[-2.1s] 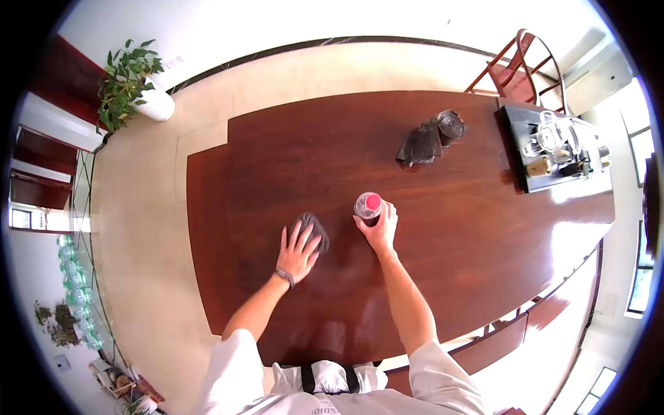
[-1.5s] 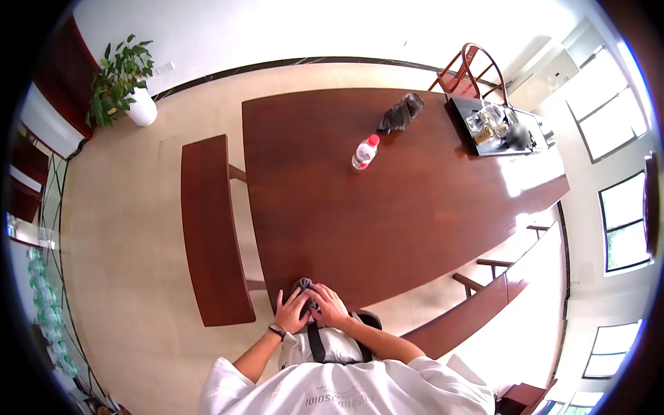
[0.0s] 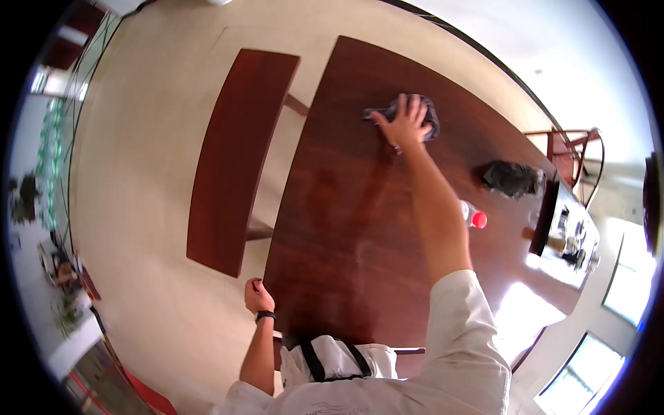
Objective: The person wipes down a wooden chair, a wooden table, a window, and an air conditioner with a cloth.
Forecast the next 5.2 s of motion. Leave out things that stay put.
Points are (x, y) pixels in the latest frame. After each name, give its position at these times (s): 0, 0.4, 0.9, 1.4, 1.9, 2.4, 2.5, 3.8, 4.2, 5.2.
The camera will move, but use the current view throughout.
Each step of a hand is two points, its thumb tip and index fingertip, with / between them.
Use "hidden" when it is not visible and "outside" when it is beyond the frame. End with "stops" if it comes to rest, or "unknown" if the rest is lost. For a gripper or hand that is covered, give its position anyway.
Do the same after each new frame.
gray cloth: (413, 116) (388, 199) (312, 311) (395, 329) (420, 285) (389, 241) (384, 222) (397, 333) (404, 326) (470, 119)
plastic water bottle with red cap: (469, 215) (469, 215) (469, 215) (469, 215) (469, 215) (452, 190) (430, 175) (347, 185) stops
left hand: (255, 280)/(257, 279) (256, 278)/(258, 278) (258, 267)/(261, 267) (258, 270)/(258, 267) (355, 257)/(340, 234) (434, 196)/(432, 177) (414, 182)/(406, 163) (287, 299)/(280, 288) (329, 304)/(327, 295) (348, 291)/(341, 277)
right hand: (371, 118)/(402, 97) (344, 212)/(379, 178) (293, 335)/(287, 314) (363, 339)/(383, 318) (381, 308)/(411, 274) (369, 283)/(373, 238) (366, 268)/(368, 223) (361, 346)/(384, 323) (362, 335)/(396, 311) (441, 124)/(465, 100)

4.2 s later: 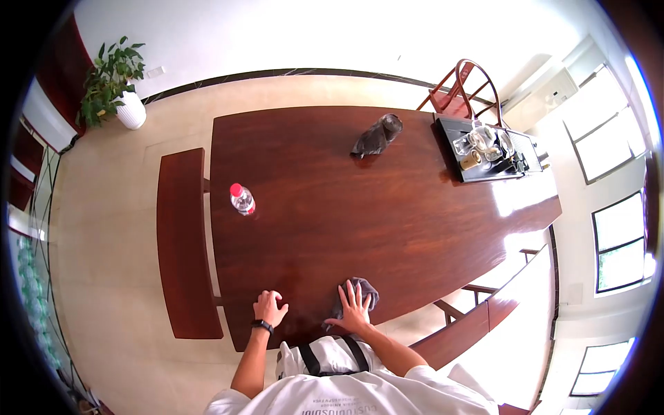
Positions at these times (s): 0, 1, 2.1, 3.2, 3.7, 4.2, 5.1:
gray cloth: (359, 296) (320, 123) (292, 306) (383, 282) (351, 183) (376, 226) (416, 299)
left hand: (285, 306)/(278, 298) (293, 288)/(279, 276) (315, 336)/(298, 331) (380, 289)/(374, 280) (346, 184)/(343, 179) (332, 136)/(330, 128) (417, 306)/(410, 299)
right hand: (326, 321)/(342, 286) (300, 138)/(311, 113) (301, 335)/(279, 323) (392, 287)/(390, 275) (355, 181)/(352, 169) (337, 125)/(338, 121) (422, 304)/(420, 294)

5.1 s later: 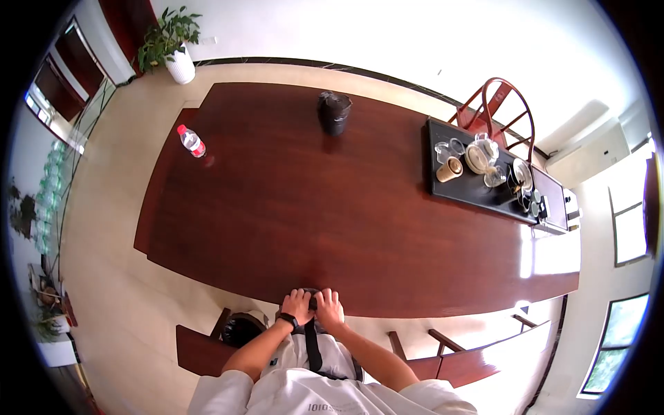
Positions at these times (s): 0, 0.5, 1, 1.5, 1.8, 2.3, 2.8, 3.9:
gray cloth: (312, 300) (317, 291) (330, 221) (330, 214) (331, 218) (333, 248) (337, 246) (359, 119)
roll of black trash bags: (334, 112) (334, 112) (334, 112) (292, 115) (264, 165) (272, 169) stops
left hand: (313, 309)/(308, 296) (318, 293)/(304, 279) (329, 224)/(318, 210) (330, 218)/(320, 206) (330, 222)/(319, 208) (327, 263)/(320, 255) (327, 264)/(321, 252) (338, 172)/(335, 162)
right hand: (318, 309)/(317, 295) (331, 290)/(330, 279) (337, 137)/(350, 114) (302, 129)/(302, 106) (275, 182)/(266, 156) (329, 256)/(332, 248) (324, 258)/(332, 244) (362, 110)/(362, 109)

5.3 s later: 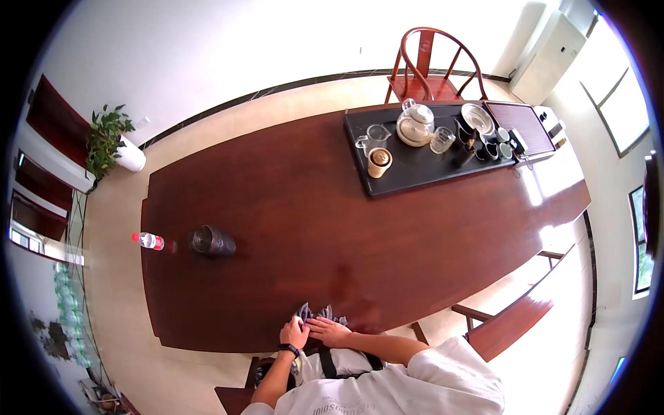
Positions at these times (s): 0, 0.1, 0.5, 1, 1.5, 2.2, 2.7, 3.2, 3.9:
gray cloth: (315, 316) (320, 321) (402, 294) (374, 266) (257, 298) (344, 177) (368, 234) (300, 296) (330, 300)
left hand: (304, 325)/(299, 321) (311, 330)/(305, 326) (352, 326)/(353, 319) (299, 336)/(294, 338) (279, 345)/(276, 342) (313, 359)/(310, 357) (326, 348)/(324, 346) (313, 358)/(310, 355) (351, 309)/(337, 294)
right hand: (322, 338)/(307, 330) (328, 343)/(314, 337) (407, 315)/(402, 305) (366, 291)/(364, 275) (273, 312)/(258, 301) (344, 195)/(345, 178) (366, 257)/(364, 240) (307, 320)/(299, 307) (434, 313)/(433, 306)

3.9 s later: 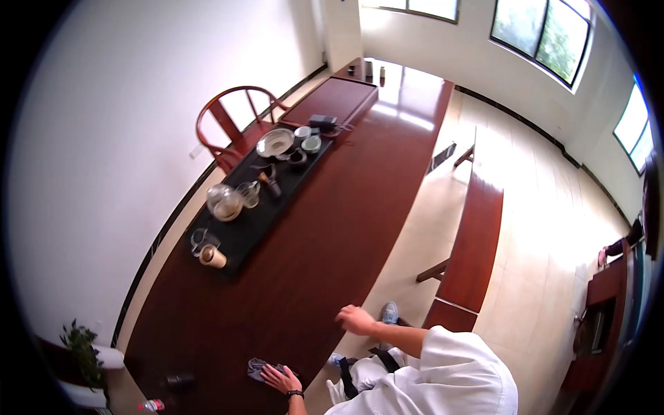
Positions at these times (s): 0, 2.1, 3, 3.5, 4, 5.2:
gray cloth: (264, 370) hidden (432, 81) (467, 57) (436, 36) outside

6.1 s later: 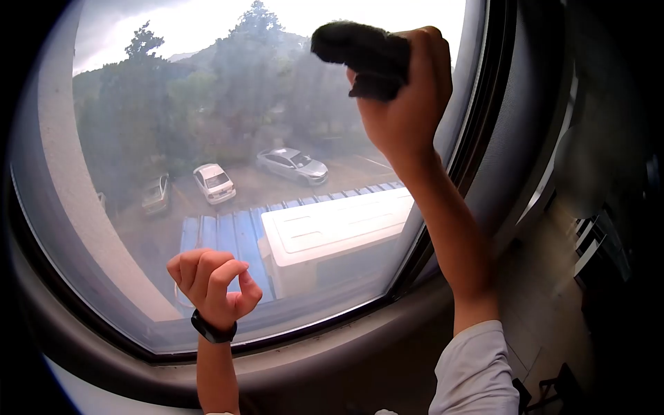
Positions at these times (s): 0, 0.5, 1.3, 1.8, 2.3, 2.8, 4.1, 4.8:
gray cloth: (365, 58) (456, 16) hidden hidden hidden hidden hidden hidden
left hand: (237, 271)/(239, 267) (244, 266)/(243, 268) (256, 259)/(231, 236) (214, 272)/(215, 265) (483, 398)/(463, 382) outside unknown
right hand: (348, 65)/(378, 48) (452, 18)/outside unknown

